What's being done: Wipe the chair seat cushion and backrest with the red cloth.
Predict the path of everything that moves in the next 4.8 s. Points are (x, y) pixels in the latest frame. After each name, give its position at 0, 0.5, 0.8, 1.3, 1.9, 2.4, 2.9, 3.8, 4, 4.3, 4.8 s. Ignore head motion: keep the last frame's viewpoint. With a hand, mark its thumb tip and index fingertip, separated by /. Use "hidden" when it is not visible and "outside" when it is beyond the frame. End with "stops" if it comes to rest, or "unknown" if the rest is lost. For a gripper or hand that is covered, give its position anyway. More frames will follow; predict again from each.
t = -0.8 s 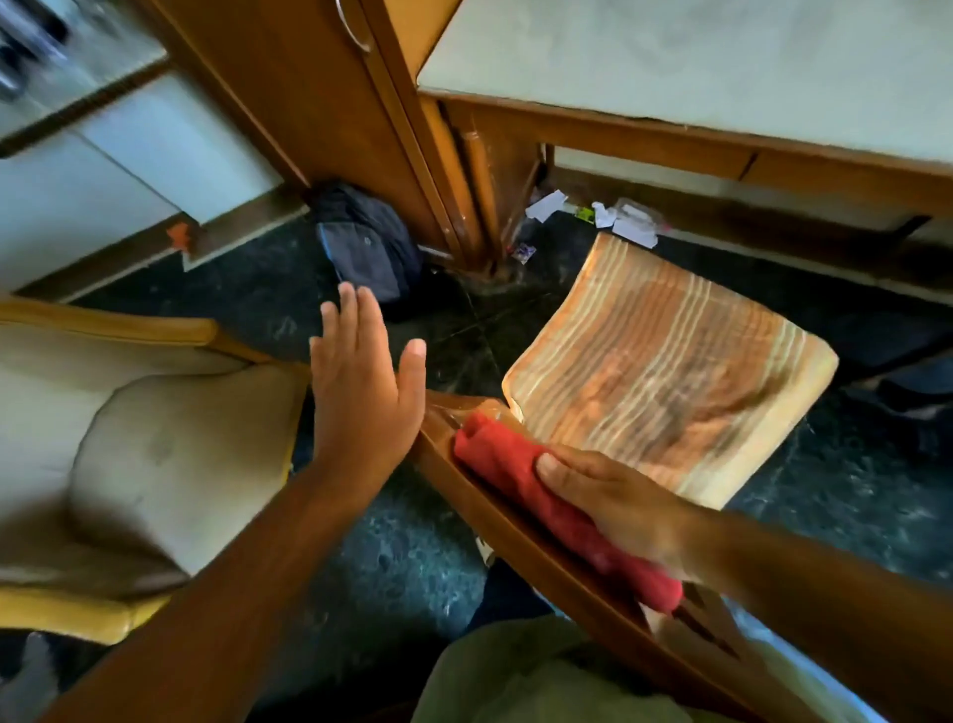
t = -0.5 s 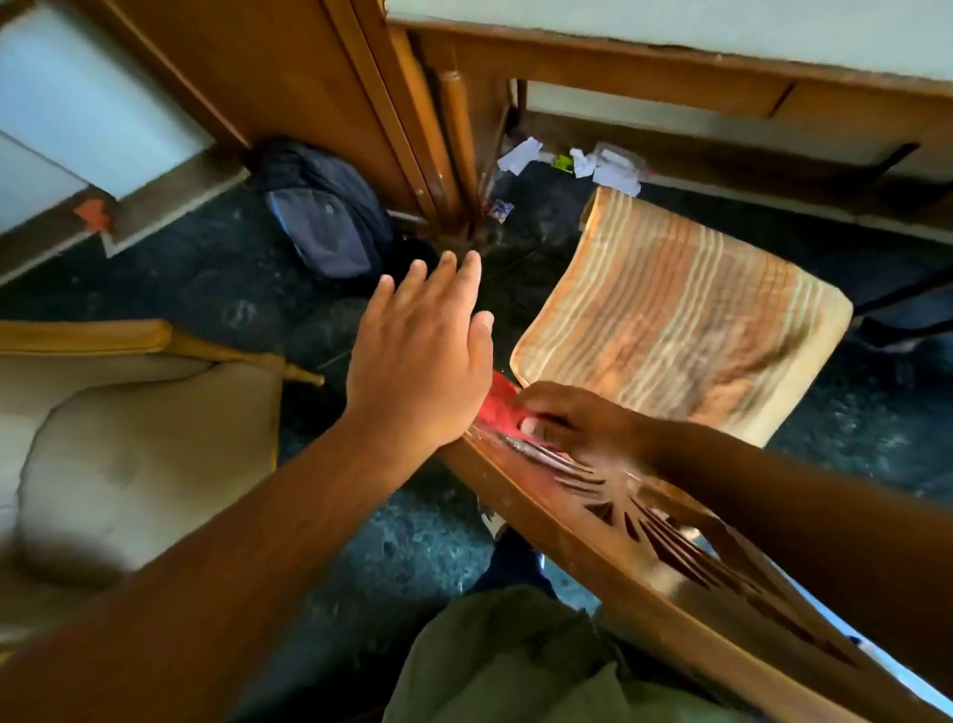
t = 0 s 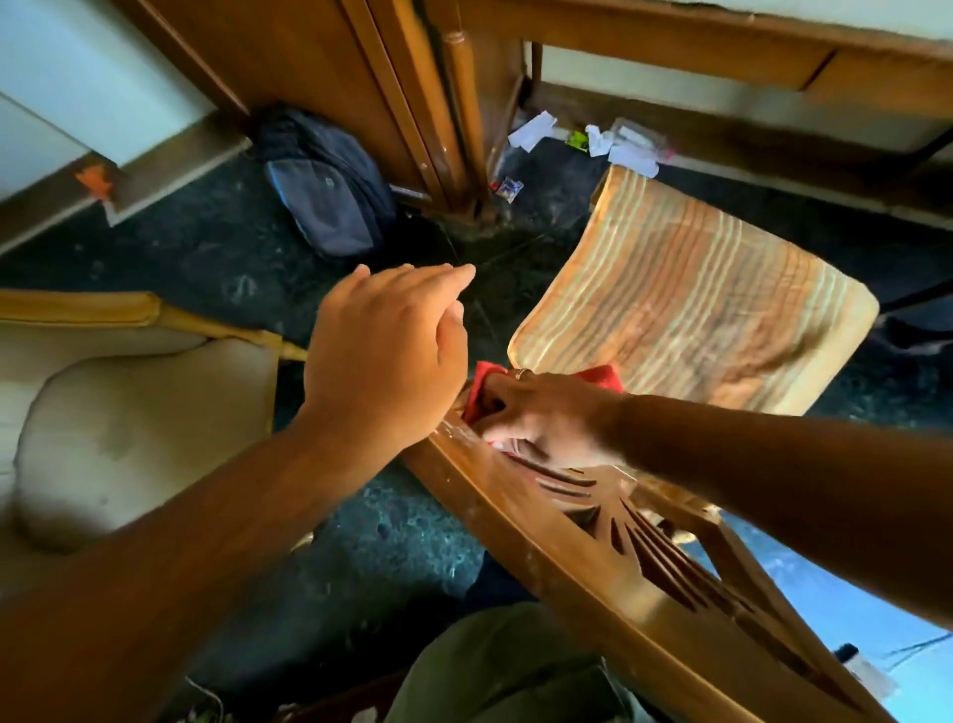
red cloth: (536, 388) (569, 458) (609, 368) (478, 373) (515, 453) (409, 452) (539, 552) (410, 447) (442, 459) (388, 364) (555, 476)
left hand: (446, 299)/(466, 265) (437, 293)/(462, 263) (437, 289)/(454, 245) (428, 276)/(431, 216) (412, 265)/(406, 221) (344, 260)/(373, 213) (351, 358)/(375, 278) (518, 596)/(543, 506) (612, 622)/(563, 516) (470, 434)/(439, 416) (519, 588)/(592, 562)
right hand: (504, 443)/(474, 444) (575, 471)/(541, 478) (604, 308)/(581, 319) (479, 365)/(473, 378) (533, 442)/(489, 444) (408, 463)/(401, 419) (545, 544)/(554, 585) (535, 558)/(568, 477) (770, 578)/(775, 469) (758, 614)/(739, 486) (716, 579)/(708, 488)

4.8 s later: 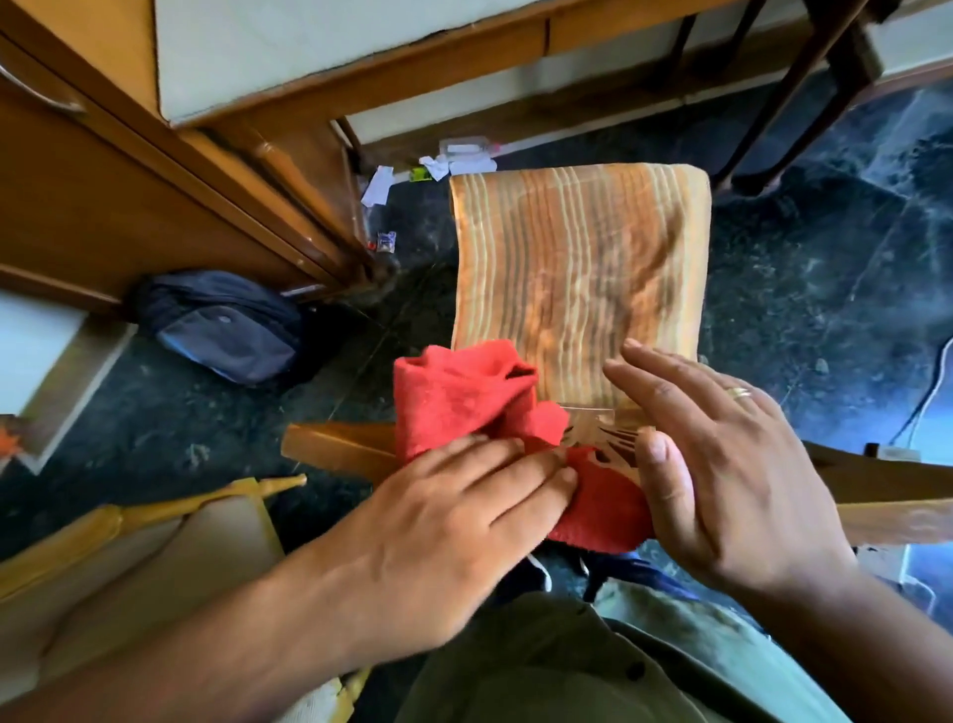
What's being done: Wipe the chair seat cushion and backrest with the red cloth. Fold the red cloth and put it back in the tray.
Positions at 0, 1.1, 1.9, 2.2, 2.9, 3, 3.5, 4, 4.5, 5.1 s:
red cloth: (499, 425) (406, 433) (508, 455) (476, 488) outside outside outside outside outside outside
left hand: (519, 524)/(562, 471) (461, 447)/(402, 462) (567, 593)/(576, 479) (443, 559)/(449, 406) outside outside outside unknown
right hand: (631, 418)/(609, 365) (648, 416)/(610, 363) (816, 436)/(710, 366) (501, 561)/(500, 422) outside outside outside outside unknown

